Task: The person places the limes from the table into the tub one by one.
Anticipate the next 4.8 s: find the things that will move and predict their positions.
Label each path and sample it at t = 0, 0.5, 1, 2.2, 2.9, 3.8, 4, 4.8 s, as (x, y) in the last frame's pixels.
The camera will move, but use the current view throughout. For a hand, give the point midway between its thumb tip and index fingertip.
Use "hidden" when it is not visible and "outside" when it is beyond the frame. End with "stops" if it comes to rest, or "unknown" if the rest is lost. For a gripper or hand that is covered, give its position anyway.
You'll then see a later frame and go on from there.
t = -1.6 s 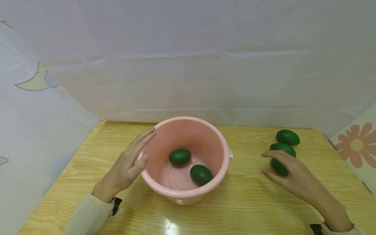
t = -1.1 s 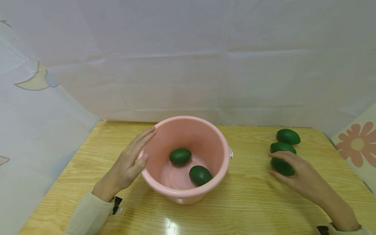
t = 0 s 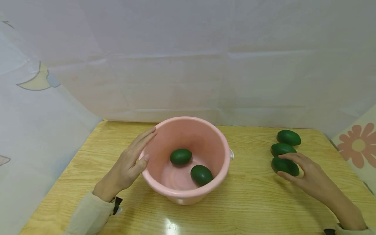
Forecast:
green lime: (285, 166) (285, 166) (285, 166) (282, 172) (282, 170) (277, 164) (276, 163) (267, 156)
right hand: (283, 168) (284, 166) (286, 166) (280, 173) (279, 171) (274, 165) (273, 164) (264, 157)

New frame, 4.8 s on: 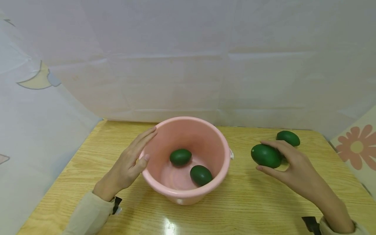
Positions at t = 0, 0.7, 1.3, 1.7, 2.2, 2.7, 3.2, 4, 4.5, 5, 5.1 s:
green lime: (266, 156) (257, 153) (249, 147) (242, 145) (230, 142) (219, 141) (209, 142) (199, 144) (196, 144) (193, 146) (193, 146)
right hand: (263, 157) (254, 155) (246, 150) (240, 148) (226, 146) (216, 145) (208, 146) (196, 148) (194, 148) (191, 149) (191, 150)

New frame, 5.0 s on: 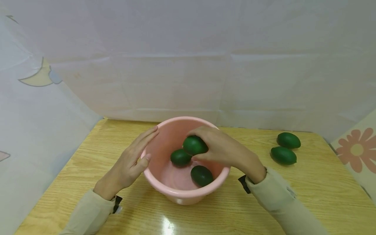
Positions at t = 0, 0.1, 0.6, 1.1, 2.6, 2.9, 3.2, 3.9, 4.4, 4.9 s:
green lime: (196, 146) (195, 146) (196, 147) (198, 166) stops
right hand: (193, 149) (192, 150) (192, 151) (193, 147) (207, 137) (215, 136) (224, 135) (239, 139) (247, 143) (251, 146)

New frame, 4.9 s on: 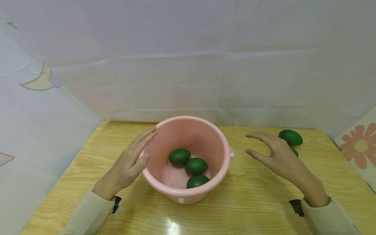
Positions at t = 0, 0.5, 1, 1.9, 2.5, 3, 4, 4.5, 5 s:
green lime: (294, 152) (294, 152) (294, 152) (294, 152) (294, 152) (294, 152) (280, 150) stops
right hand: (250, 145) (259, 149) (267, 151) (277, 152) (282, 151) (285, 153) (284, 154) stops

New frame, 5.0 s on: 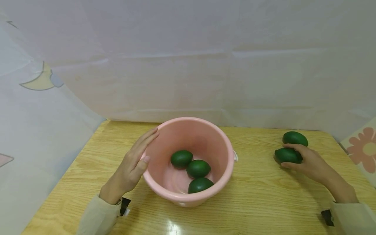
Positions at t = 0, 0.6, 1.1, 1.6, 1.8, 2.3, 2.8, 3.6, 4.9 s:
green lime: (288, 156) (286, 155) (285, 155) (280, 153) (278, 152) (275, 151) (271, 149) (264, 142) (237, 139)
right hand: (287, 156) (286, 155) (285, 154) (280, 153) (278, 153) (275, 152) (270, 150) (264, 145) (236, 143)

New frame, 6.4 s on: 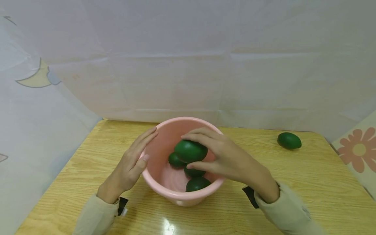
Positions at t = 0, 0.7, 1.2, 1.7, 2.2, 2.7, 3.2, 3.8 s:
green lime: (191, 151) (180, 155) (173, 159) (172, 165) (172, 168) (169, 176) stops
right hand: (189, 156) (179, 159) (172, 162) (171, 170) (172, 173) (171, 166) (172, 160) (175, 156)

